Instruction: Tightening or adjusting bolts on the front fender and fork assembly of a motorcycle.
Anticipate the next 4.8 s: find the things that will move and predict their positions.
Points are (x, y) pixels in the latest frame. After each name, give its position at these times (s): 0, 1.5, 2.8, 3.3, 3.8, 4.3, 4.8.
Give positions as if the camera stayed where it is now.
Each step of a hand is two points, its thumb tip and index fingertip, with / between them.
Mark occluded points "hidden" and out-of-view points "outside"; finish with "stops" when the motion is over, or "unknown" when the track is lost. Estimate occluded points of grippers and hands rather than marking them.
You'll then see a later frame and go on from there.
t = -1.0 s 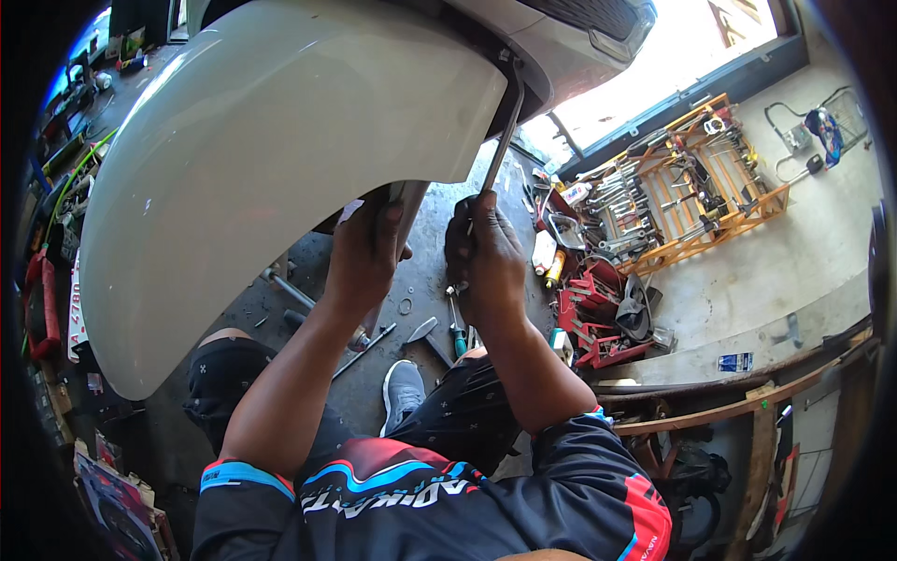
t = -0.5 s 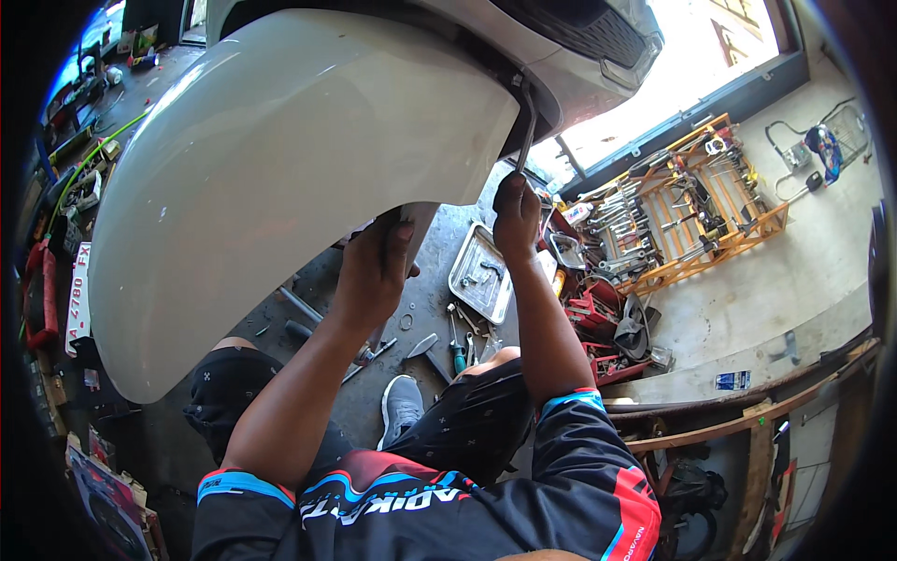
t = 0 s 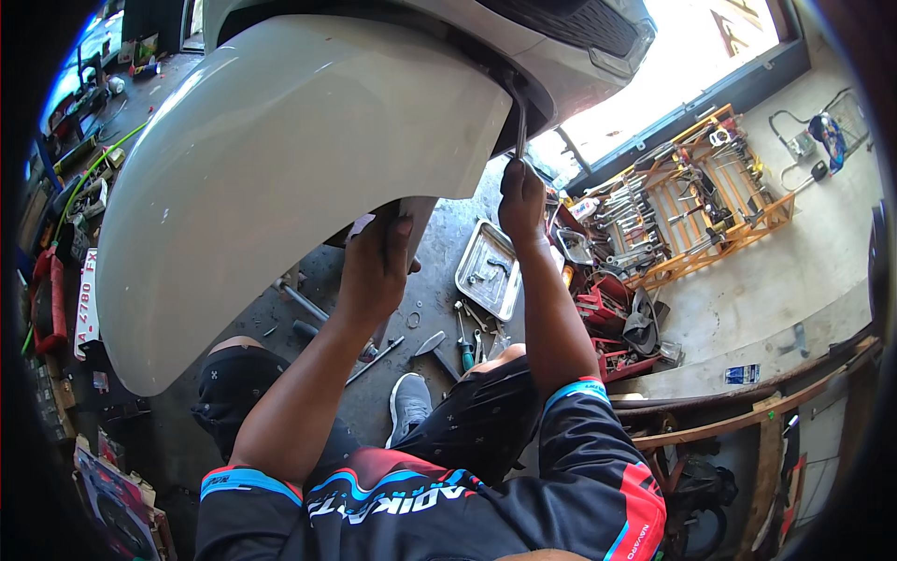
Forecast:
long metal wrench: (520, 130) (478, 200) (475, 203) hidden hidden hidden (473, 198)
steel front axle bolt: hidden (315, 314) (312, 313) (303, 312) (303, 312) (294, 313) (298, 317)
left hand: (405, 217)/(412, 207) (314, 300)/(320, 304) (308, 295)/(313, 298) (274, 326)/(303, 314) (298, 316)/(339, 286) (275, 298)/(283, 292) (281, 296)/(286, 293)
right hand: (514, 160)/(505, 176) (466, 209)/(437, 207) (470, 198)/(445, 206) (466, 177)/(432, 177) (484, 204)/(456, 214) (479, 198)/(447, 204) (468, 205)/(434, 210)

